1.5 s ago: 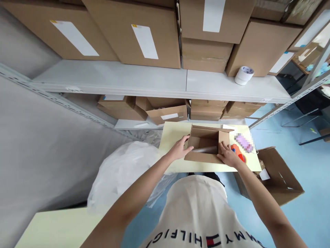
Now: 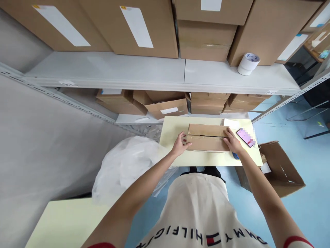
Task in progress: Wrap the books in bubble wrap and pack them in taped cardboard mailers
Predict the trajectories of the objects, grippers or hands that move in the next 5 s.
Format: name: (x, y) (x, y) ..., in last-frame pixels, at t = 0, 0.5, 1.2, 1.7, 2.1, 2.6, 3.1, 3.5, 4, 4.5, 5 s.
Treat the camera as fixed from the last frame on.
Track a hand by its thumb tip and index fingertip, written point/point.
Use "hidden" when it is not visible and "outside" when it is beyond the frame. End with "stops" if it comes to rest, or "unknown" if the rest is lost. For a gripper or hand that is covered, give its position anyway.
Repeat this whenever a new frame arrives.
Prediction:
blue and orange tape dispenser: (236, 155) (236, 155) (252, 130) (230, 125) (220, 128) (222, 132) (219, 133) (220, 132) (245, 132) (250, 128) (258, 126)
left hand: (191, 143)/(184, 131) (206, 150)/(205, 132) (207, 153)/(204, 135) (209, 147)/(205, 136) (214, 130)/(213, 134) (183, 136)/(179, 139) (183, 139)/(181, 137) (194, 142)/(187, 130) unknown
right hand: (224, 137)/(224, 129) (224, 142)/(226, 132) (251, 139)/(249, 133) (225, 126)/(225, 129) (227, 128)/(227, 131) (230, 134)/(236, 138) (227, 134)/(234, 138) (227, 134)/(234, 138) (241, 136)/(247, 140) (238, 137)/(244, 141) (231, 139)/(236, 139)

